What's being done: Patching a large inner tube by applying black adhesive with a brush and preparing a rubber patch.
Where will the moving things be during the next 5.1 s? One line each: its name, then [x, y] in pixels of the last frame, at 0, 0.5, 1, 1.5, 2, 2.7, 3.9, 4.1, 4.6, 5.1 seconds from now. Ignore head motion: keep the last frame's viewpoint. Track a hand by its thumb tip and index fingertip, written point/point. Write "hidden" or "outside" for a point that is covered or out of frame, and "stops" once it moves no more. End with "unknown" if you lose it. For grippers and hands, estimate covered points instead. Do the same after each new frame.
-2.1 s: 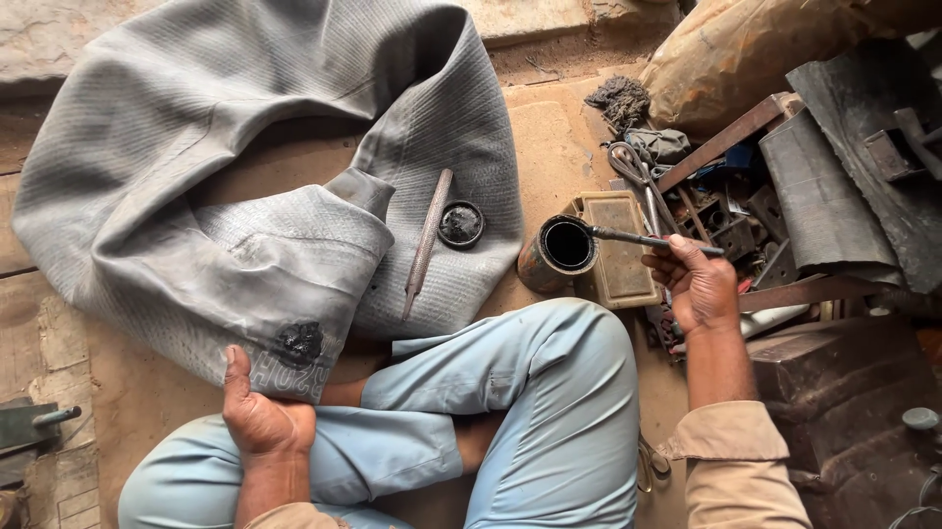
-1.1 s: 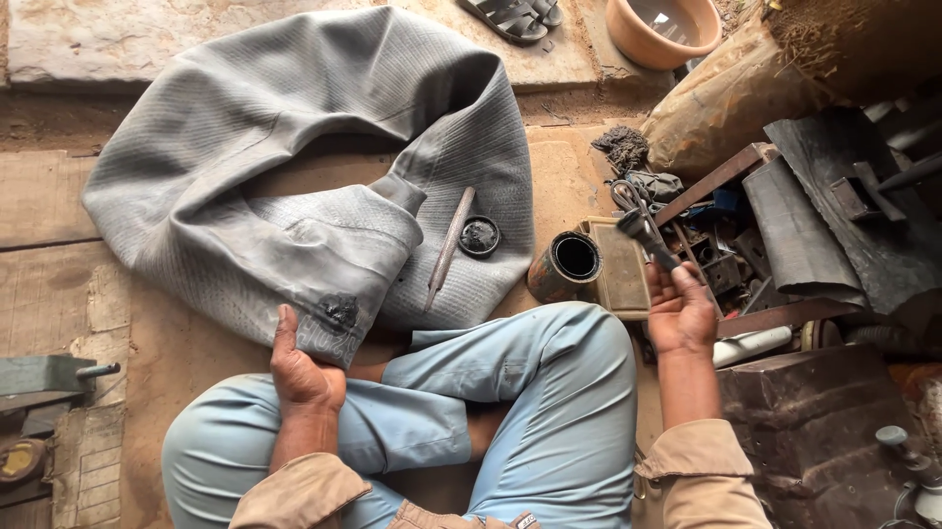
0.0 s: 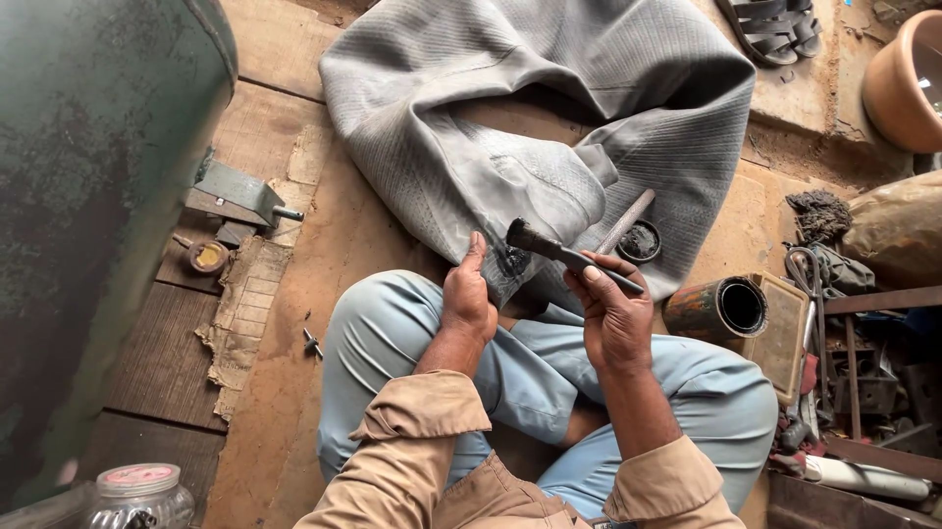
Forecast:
black-handled adhesive brush: [574, 260] [560, 261] [568, 260] [559, 263] [564, 261] [585, 261] [570, 270] [561, 266] [556, 256] [559, 249]
right hand: [593, 271]/[598, 258] [582, 275]/[588, 263] [589, 271]/[596, 260] [582, 273]/[587, 262] [586, 271]/[591, 259] [599, 270]/[606, 260] [581, 277]/[585, 264] [569, 271]/[571, 257] [564, 257]/[564, 246] [570, 247]/[575, 239]

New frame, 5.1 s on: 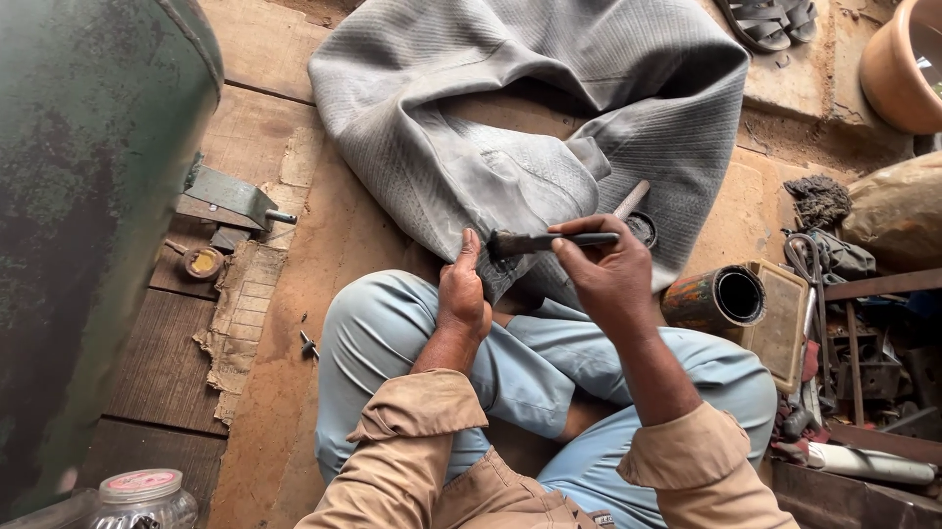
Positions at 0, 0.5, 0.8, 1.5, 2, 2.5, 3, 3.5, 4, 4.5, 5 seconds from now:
black-handled adhesive brush: [551, 241] [562, 236] [565, 235] [557, 251] [544, 277] [553, 285] [549, 295] [549, 283] [555, 272] [559, 256] [548, 260]
right hand: [562, 239]/[567, 231] [573, 234]/[580, 228] [576, 233]/[583, 225] [569, 271]/[563, 254] [564, 311]/[553, 298] [567, 317]/[553, 303] [565, 323]/[552, 307] [566, 313]/[553, 300] [568, 302]/[555, 287] [567, 285]/[558, 269] [554, 294]/[547, 276]

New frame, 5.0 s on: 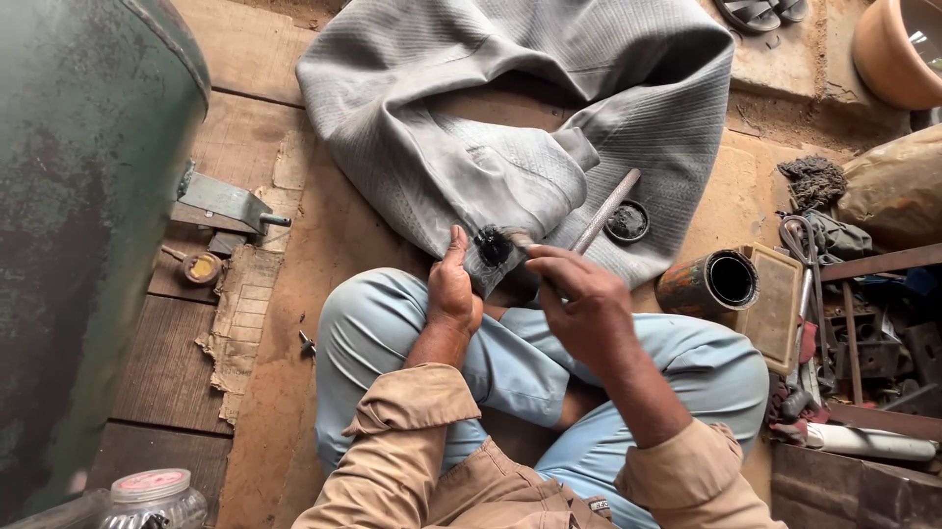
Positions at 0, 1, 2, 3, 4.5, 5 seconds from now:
black-handled adhesive brush: [533, 250] [528, 271] [522, 263] [535, 261] [526, 265] [534, 273]
right hand: [541, 283]/[533, 265] [537, 304]/[531, 289] [534, 290]/[522, 272] [545, 285]/[534, 270] [539, 291]/[526, 274] [546, 296]/[541, 274]

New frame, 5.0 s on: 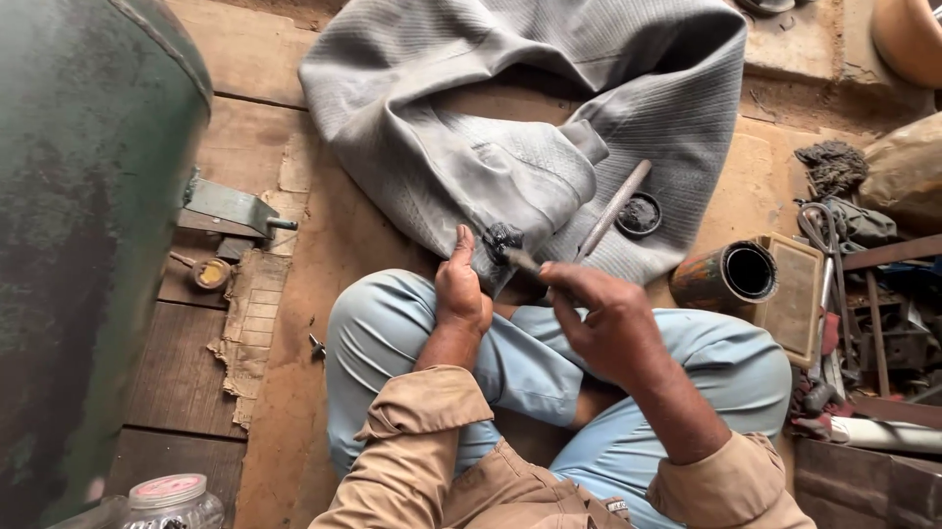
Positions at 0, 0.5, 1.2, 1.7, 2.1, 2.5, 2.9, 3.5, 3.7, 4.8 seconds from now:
black-handled adhesive brush: [540, 270] [544, 259] [556, 253] [546, 249] [552, 248] [543, 240] [560, 233] [554, 249] [560, 246] [674, 241]
right hand: [553, 294]/[547, 272] [555, 279]/[553, 258] [563, 261]/[561, 246] [551, 258]/[547, 246] [554, 251]/[550, 240] [548, 244]/[545, 233] [561, 238]/[558, 228] [569, 251]/[566, 243] [572, 249]/[569, 240] [723, 242]/[686, 234]

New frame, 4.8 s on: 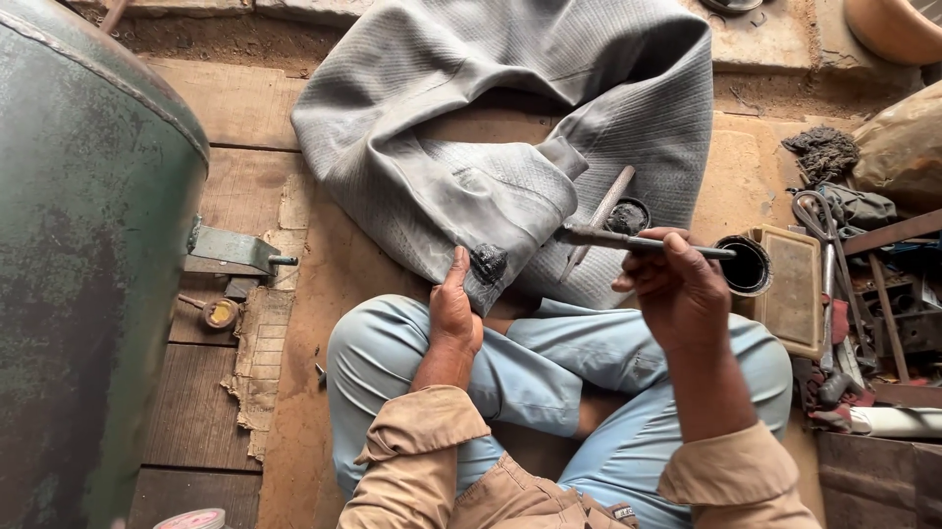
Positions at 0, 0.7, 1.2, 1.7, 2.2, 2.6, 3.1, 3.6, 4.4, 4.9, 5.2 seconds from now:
black-handled adhesive brush: [645, 244] [559, 276] [543, 274] [524, 276] [516, 277] [519, 272] [519, 276] [562, 280] [577, 270] [579, 257] [570, 263]
right hand: [691, 241]/[655, 236] [544, 272]/[543, 261] [526, 270]/[525, 260] [513, 276]/[512, 263] [504, 277]/[504, 264] [506, 271]/[507, 259] [506, 273]/[505, 262] [558, 286]/[556, 267] [593, 265]/[575, 261] [594, 258]/[581, 249] [582, 266]/[567, 255]

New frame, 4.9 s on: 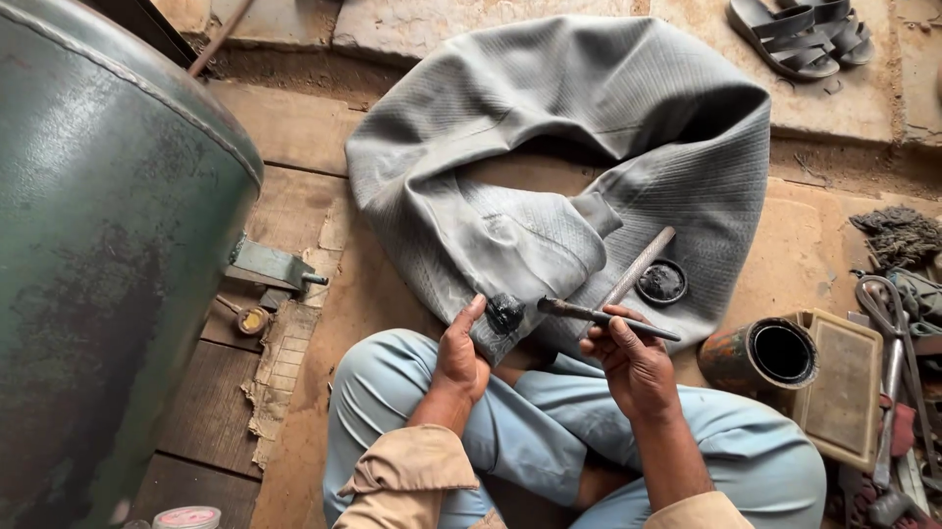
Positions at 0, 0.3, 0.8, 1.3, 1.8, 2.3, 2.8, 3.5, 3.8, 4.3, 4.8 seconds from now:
black-handled adhesive brush: [606, 319] [593, 328] [527, 342] [532, 358] [548, 345] [543, 343] [602, 336] [604, 328] [591, 339] [591, 334] [590, 331]
large grey rubber inner tube: [545, 210] [535, 215] [522, 218] [519, 217] [522, 209] stops
left hand: [477, 298]/[492, 292] [467, 299]/[487, 291] [459, 300]/[491, 295] [457, 297]/[489, 291] [457, 294]/[484, 290] [459, 295]/[486, 291] [462, 294]/[488, 293] stops
right hand: [622, 323]/[609, 310] [606, 333]/[592, 318] [519, 347]/[520, 326] [523, 356]/[524, 341] [538, 345]/[541, 331] [530, 344]/[535, 330] [613, 322]/[599, 325] [635, 331]/[613, 323] [601, 348]/[589, 321] [606, 344]/[594, 323] [601, 335]/[588, 319]

